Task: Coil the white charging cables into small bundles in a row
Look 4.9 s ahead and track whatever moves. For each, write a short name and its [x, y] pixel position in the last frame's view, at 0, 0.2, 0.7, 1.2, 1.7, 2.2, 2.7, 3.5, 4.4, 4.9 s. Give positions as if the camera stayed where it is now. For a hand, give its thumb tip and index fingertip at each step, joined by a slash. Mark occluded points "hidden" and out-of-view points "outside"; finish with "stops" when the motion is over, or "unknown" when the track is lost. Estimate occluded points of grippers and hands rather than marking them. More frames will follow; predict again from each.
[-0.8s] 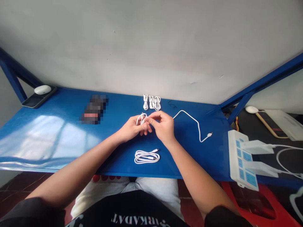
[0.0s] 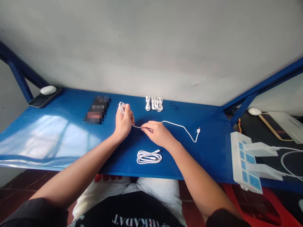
white charging cable: [124, 110] [138, 115] [137, 119] [143, 120] [144, 120] [143, 118] [128, 113] [143, 117] [134, 114] [128, 114]
left hand: [130, 103]/[129, 112] [145, 113]/[139, 119] [143, 111]/[144, 120] [148, 119]/[147, 125] [150, 121]/[147, 129] [149, 118]/[149, 120] [130, 102]/[132, 111] [149, 117]/[145, 123] [139, 109]/[146, 110] [138, 108]/[134, 111]
right hand: [144, 128]/[141, 130] [145, 129]/[142, 131] [153, 131]/[153, 133] [150, 125]/[150, 125] [152, 118]/[154, 122] [148, 122]/[147, 124] [147, 126]/[147, 129] [146, 125]/[148, 123] [147, 119]/[150, 120] [137, 135]/[133, 132]

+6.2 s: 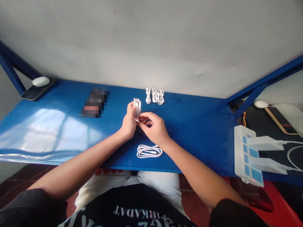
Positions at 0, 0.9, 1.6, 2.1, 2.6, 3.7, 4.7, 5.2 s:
white charging cable: [137, 109] [142, 111] [147, 110] [147, 112] [150, 110] [149, 111] [150, 110] [147, 109]
right hand: [138, 123]/[138, 119] [140, 117]/[140, 118] [147, 113]/[146, 117] [147, 114]/[146, 118] [148, 112]/[149, 117] [148, 114]/[148, 118] [148, 116]/[146, 110] [146, 115]/[147, 114]

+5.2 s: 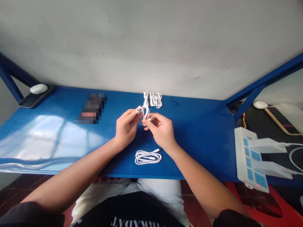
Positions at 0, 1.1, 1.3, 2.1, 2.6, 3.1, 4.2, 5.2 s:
black twist tie: [173, 102] [173, 102] [173, 102] [173, 102] [173, 102] [173, 102] [174, 102] [147, 116]
left hand: [141, 117]/[144, 111] [139, 120]/[146, 113] [140, 119]/[145, 112] [149, 125]/[151, 120] [147, 116]/[148, 112] [148, 120]/[149, 110] [147, 117]/[147, 123] [148, 117]/[148, 121]
right hand: [143, 121]/[144, 119] [144, 122]/[148, 123] [143, 122]/[148, 123] [144, 118]/[150, 124] [141, 119]/[146, 121] [145, 118]/[147, 122] [177, 100]/[177, 104] [146, 116]/[145, 117]

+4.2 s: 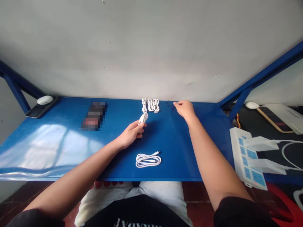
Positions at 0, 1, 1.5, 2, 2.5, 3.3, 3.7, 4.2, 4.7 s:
black twist tie: [171, 106] [145, 121] [144, 122] hidden hidden hidden hidden hidden hidden
left hand: [145, 121]/[146, 127] [146, 121]/[147, 125] [145, 119]/[145, 124] [144, 119]/[145, 126] [144, 125]/[145, 130] [144, 118]/[145, 120] [148, 124]/[145, 127] [146, 121]/[144, 124] [146, 122]/[143, 124]
right hand: [174, 104]/[174, 108] [145, 120]/[144, 122] [146, 123]/[144, 124] [143, 127]/[148, 115] [143, 131]/[143, 122] [142, 126]/[141, 129] [147, 127]/[143, 130] [146, 124]/[144, 130] [148, 123]/[145, 129]

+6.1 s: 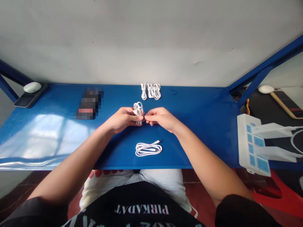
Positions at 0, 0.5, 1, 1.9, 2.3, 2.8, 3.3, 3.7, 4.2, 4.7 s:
white charging cable: [139, 113] [137, 108] [144, 112] [143, 111] [138, 108] [140, 108] [133, 92] [137, 91] stops
white charging cable: [149, 149] [149, 149] [149, 149] [149, 149] [149, 149] [149, 149] [149, 149] [149, 149] [149, 147] [144, 121]
left hand: [145, 118]/[143, 115] [143, 112]/[143, 109] [148, 115]/[147, 113] [148, 116]/[147, 115] [143, 110]/[143, 112] [146, 113]/[145, 110] [136, 95]/[132, 92] [139, 87]/[135, 95] [149, 154]/[146, 140] [143, 126]/[142, 128]
right hand: [144, 117]/[144, 120] [145, 111]/[143, 116] [146, 110]/[149, 115] [147, 112]/[147, 115] [145, 114]/[143, 113] [145, 111]/[145, 113] [141, 123]/[143, 123] [140, 131]/[143, 127] [149, 145]/[153, 142] [158, 110]/[156, 113]

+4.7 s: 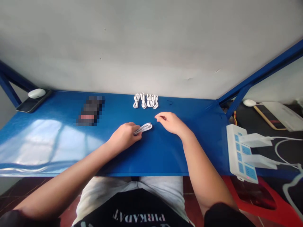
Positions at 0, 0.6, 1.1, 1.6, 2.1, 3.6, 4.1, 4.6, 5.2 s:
white charging cable: [143, 129] [143, 120] [147, 120] [143, 122] [143, 126] [149, 134] [151, 134] [146, 132] [146, 128]
left hand: [141, 134]/[140, 136] [142, 120]/[144, 123] [143, 122]/[144, 117] [139, 124]/[137, 121] [124, 121]/[121, 113] unknown
right hand: [156, 119]/[153, 122] [144, 119]/[143, 120] [142, 120]/[144, 118] [142, 119]/[145, 119] [159, 120]/[162, 123] [222, 129]/[224, 130] [178, 132]/[180, 134] [149, 128]/[149, 129] [143, 128]/[145, 126]

